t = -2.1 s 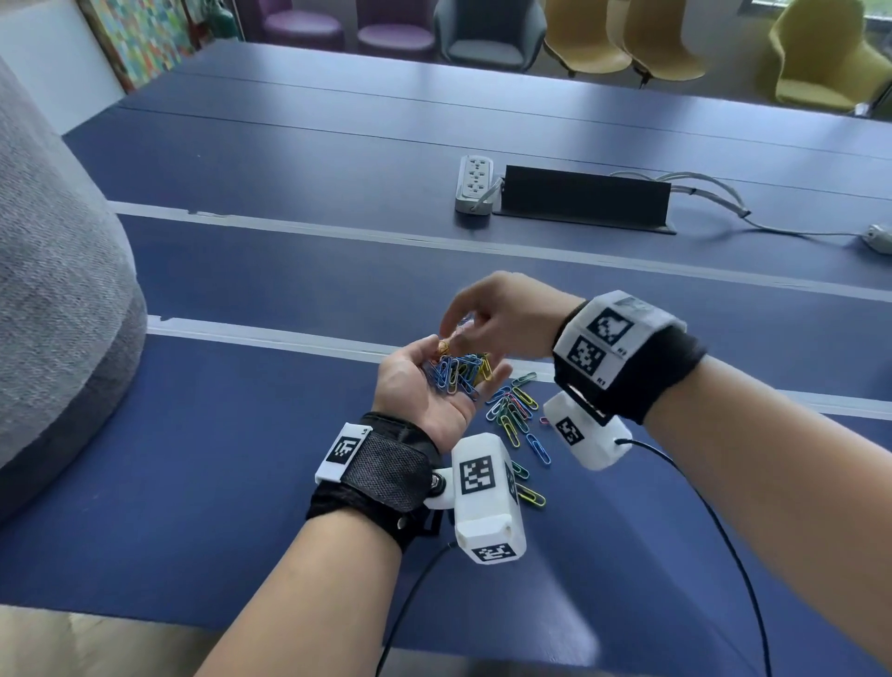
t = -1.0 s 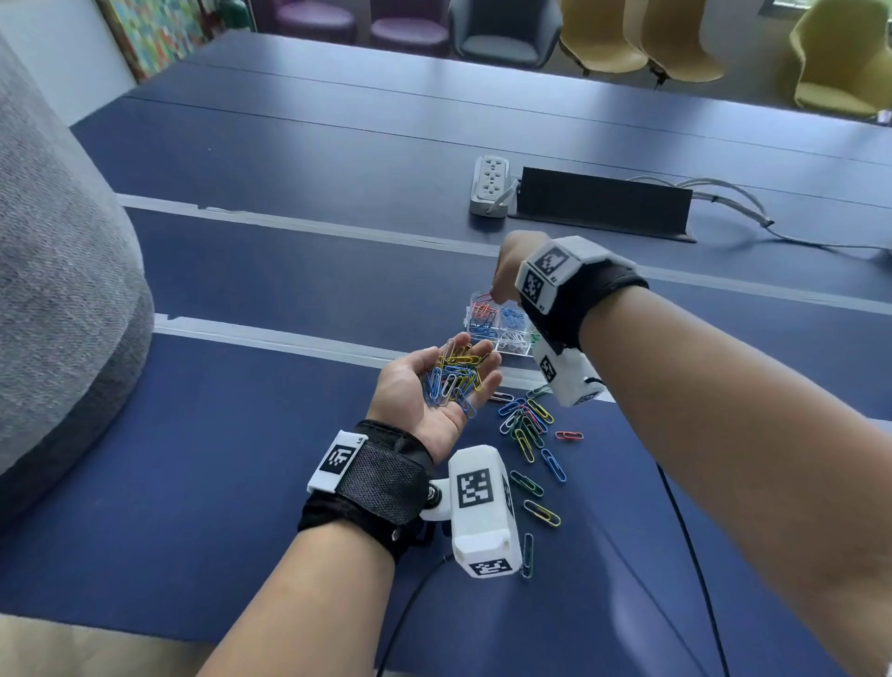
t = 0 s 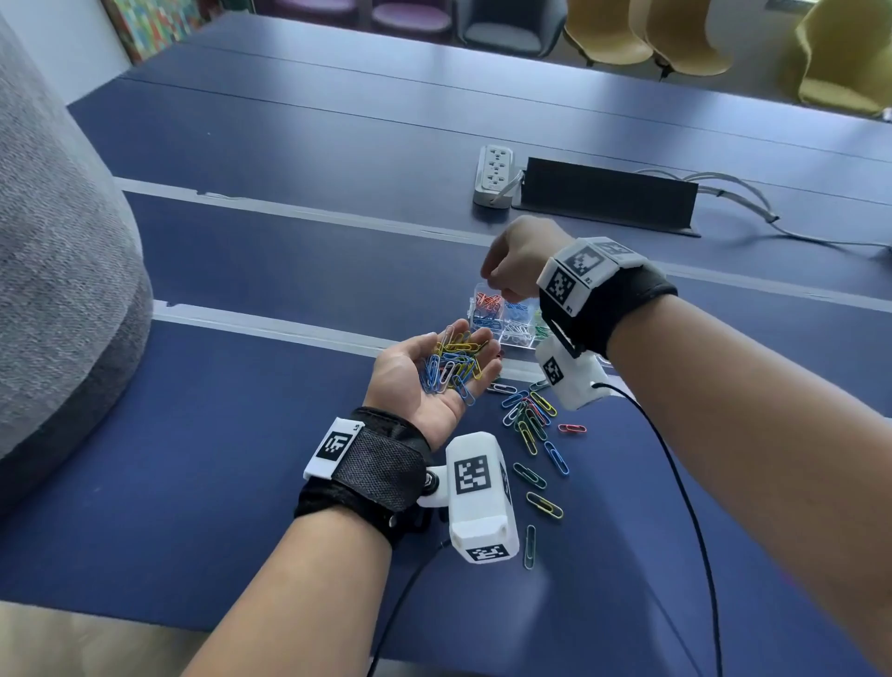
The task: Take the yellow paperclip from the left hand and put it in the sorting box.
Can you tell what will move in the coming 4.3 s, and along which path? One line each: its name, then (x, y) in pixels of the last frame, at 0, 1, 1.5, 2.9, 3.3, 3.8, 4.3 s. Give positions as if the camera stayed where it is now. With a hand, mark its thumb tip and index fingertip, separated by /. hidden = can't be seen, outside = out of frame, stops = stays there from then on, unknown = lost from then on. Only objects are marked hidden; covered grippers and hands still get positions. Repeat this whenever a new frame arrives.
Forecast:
bunch of colored paperclips: (453, 364) (489, 380) (490, 376) (480, 373) (479, 374) (476, 374) (464, 375)
left hand: (444, 333)/(475, 323) (487, 343)/(517, 339) (483, 345)/(519, 335) (476, 344)/(504, 329) (472, 344)/(500, 328) (476, 344)/(502, 329) (461, 346)/(489, 330)
right hand: (499, 284)/(487, 285) (501, 365)/(490, 357) (526, 313)/(512, 327) (503, 359)/(522, 369) (499, 351)/(516, 363) (494, 332)/(505, 349) (548, 273)/(559, 288)

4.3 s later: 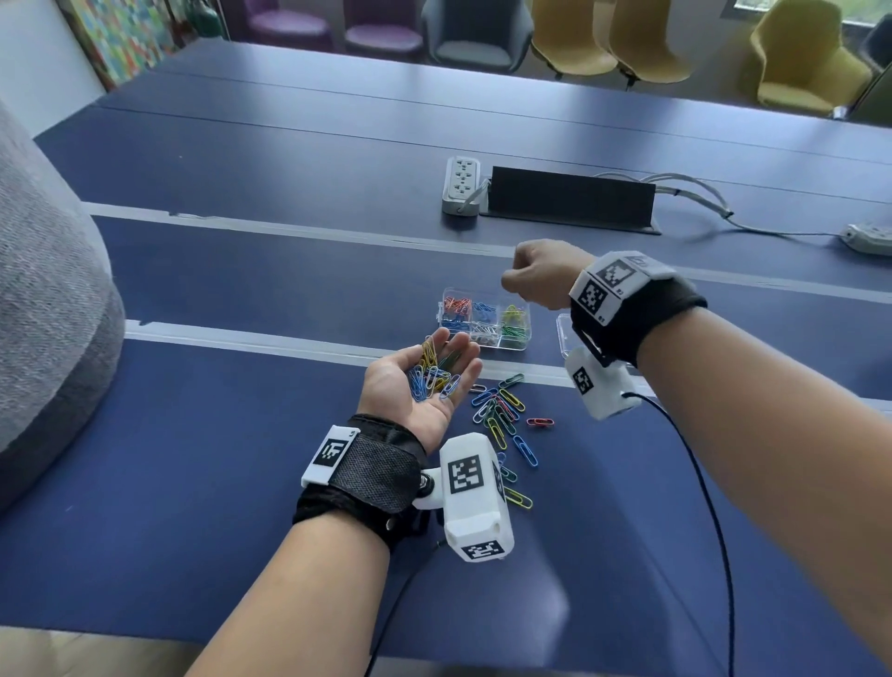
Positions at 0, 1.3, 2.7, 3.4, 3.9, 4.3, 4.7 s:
bunch of colored paperclips: (432, 375) (446, 376) (454, 377) (450, 370) (444, 377) (436, 383) (443, 372)
left hand: (429, 348)/(454, 331) (436, 340)/(475, 335) (443, 335)/(477, 332) (459, 375)/(468, 323) (435, 367)/(470, 319) (434, 365)/(469, 327) (433, 349)/(462, 322)
right hand: (508, 274)/(519, 288) (462, 316)/(449, 310) (471, 340)/(460, 341) (462, 341)/(475, 353) (442, 361)/(449, 361) (442, 379)/(435, 382) (461, 329)/(463, 344)

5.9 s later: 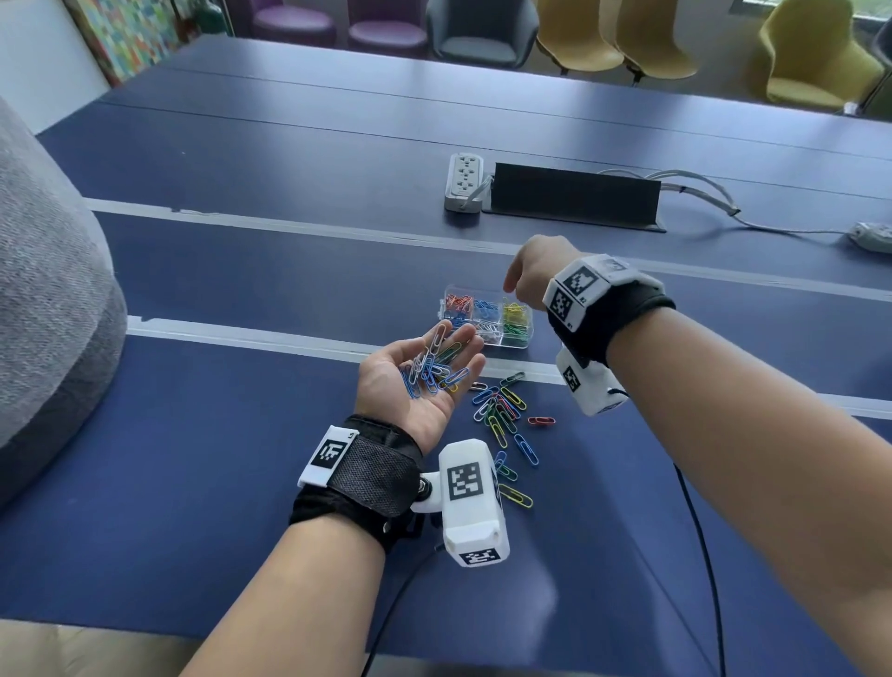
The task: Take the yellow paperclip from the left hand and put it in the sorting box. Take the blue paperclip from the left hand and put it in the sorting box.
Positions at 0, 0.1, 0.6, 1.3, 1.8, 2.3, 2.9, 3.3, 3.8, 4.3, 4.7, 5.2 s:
bunch of colored paperclips: (436, 366) (435, 366) (442, 366) (446, 369) (447, 368) (448, 374) (445, 368) (431, 367) (431, 365) (415, 359) (412, 357) (429, 360)
left hand: (432, 338)/(454, 318) (431, 340)/(455, 318) (439, 341)/(463, 321) (433, 341)/(470, 322) (445, 344)/(475, 323) (432, 342)/(474, 319) (421, 335)/(471, 317) (417, 336)/(470, 325) (404, 339)/(442, 325) (391, 331)/(428, 319) (386, 327)/(425, 315) (404, 331)/(443, 317)
right hand: (527, 287)/(512, 290) (527, 289)/(510, 290) (538, 257)/(504, 266) (469, 400)/(465, 381) (477, 362)/(469, 353) (446, 339)/(450, 357) (481, 346)/(482, 326) (427, 377)/(442, 379) (521, 309)/(514, 288) (496, 282)/(478, 290) (489, 291)/(464, 282) (478, 276)/(452, 279)

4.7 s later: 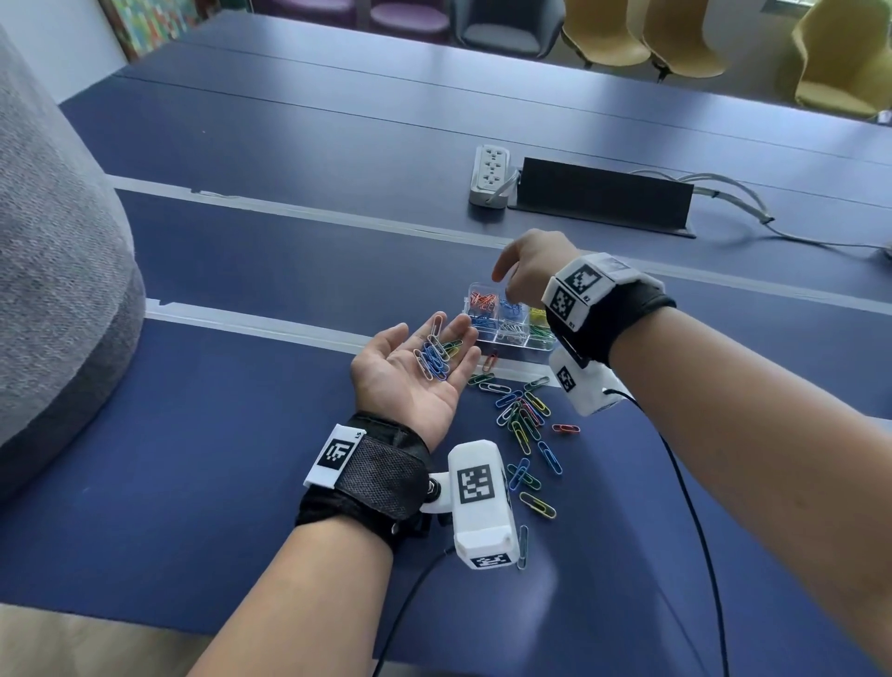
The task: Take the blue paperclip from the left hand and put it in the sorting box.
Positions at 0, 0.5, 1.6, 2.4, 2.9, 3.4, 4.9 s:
bunch of colored paperclips: (436, 356) (454, 360) (475, 367) (460, 369) (461, 372) (459, 382) (457, 369)
left hand: (411, 324)/(451, 313) (431, 329)/(471, 316) (469, 352)/(495, 311) (459, 356)/(482, 311) (462, 370)/(474, 308) (441, 358)/(482, 318) (411, 311)/(481, 312)
right hand: (516, 291)/(491, 280) (510, 276)/(483, 278) (502, 333)/(467, 324) (482, 374)/(465, 369) (503, 341)/(470, 346) (459, 374)/(448, 361) (467, 364)/(451, 358)

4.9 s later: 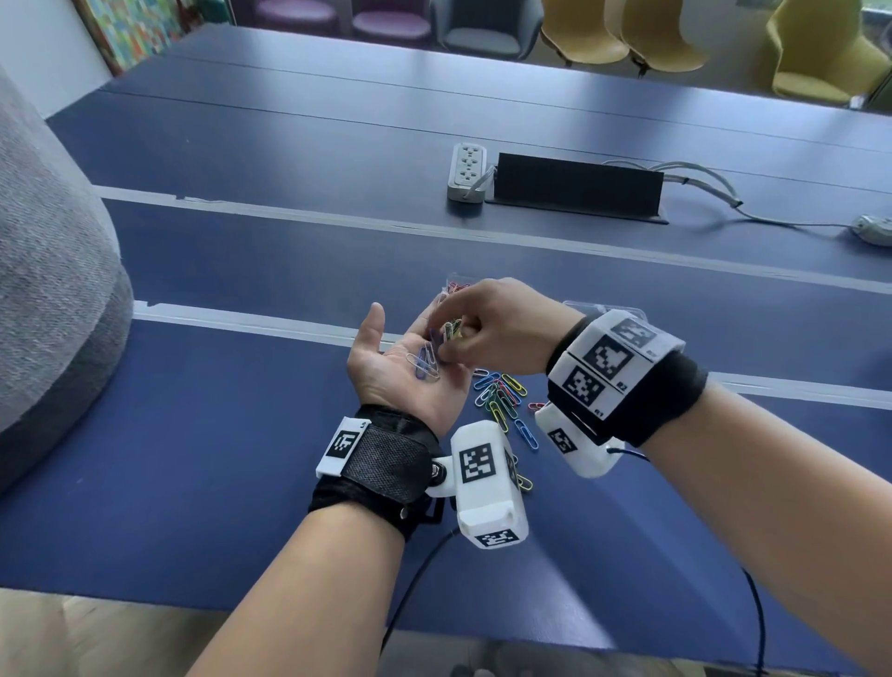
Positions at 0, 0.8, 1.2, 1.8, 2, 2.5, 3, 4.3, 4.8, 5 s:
bunch of colored paperclips: (433, 353) (435, 352) (430, 355) (431, 345) (423, 342) (405, 342) (407, 341) (438, 344) (440, 360) (437, 358)
blue paperclip: hidden (483, 319) (484, 308) (486, 294) (462, 300) (453, 297) (454, 303) hidden hidden hidden
left hand: (386, 298)/(455, 299) (404, 303)/(459, 296) (404, 305)/(461, 309) (396, 314)/(442, 307) (386, 313)/(432, 304) (369, 311)/(414, 302) (372, 308)/(417, 299) (403, 308)/(451, 299) stops
right hand: (440, 346)/(426, 342) (464, 305)/(470, 301) (423, 366)/(422, 356) (471, 269)/(483, 278) (457, 287)/(466, 306) (464, 271)/(433, 272) (475, 300)/(450, 291) (465, 295)/(445, 299) (449, 341)/(428, 346) (446, 334)/(438, 334)

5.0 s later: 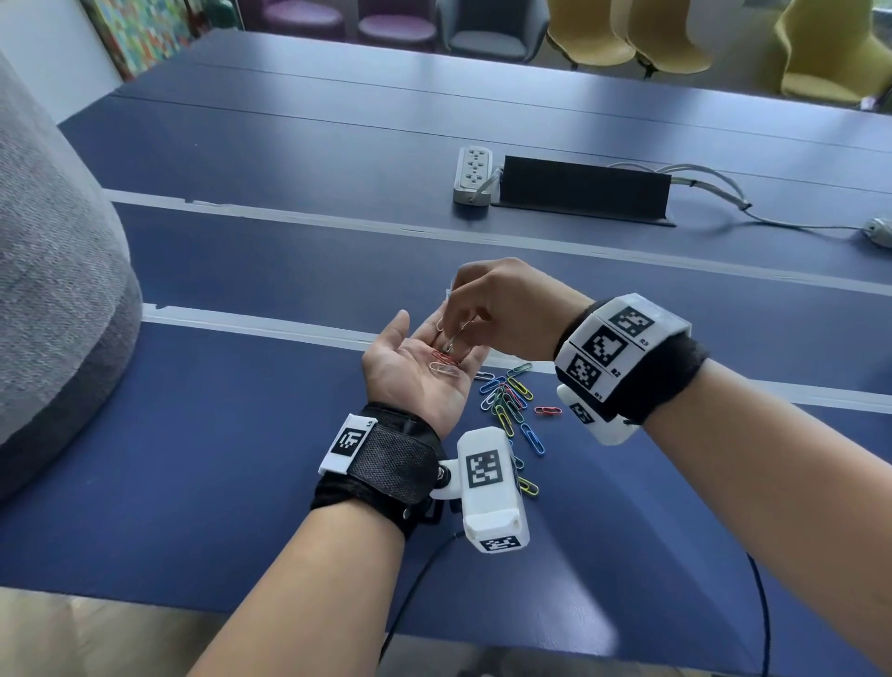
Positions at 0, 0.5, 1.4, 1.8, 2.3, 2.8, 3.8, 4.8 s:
bunch of colored paperclips: (443, 362) (439, 348) (464, 351) (457, 348) (440, 350) stops
right hand: (452, 337)/(444, 337) (450, 361)/(453, 371) (462, 320)/(448, 315) (501, 265)/(502, 273) (496, 300)/(510, 303) (511, 288)/(491, 294) (528, 306)/(534, 308) (510, 297)/(530, 308)

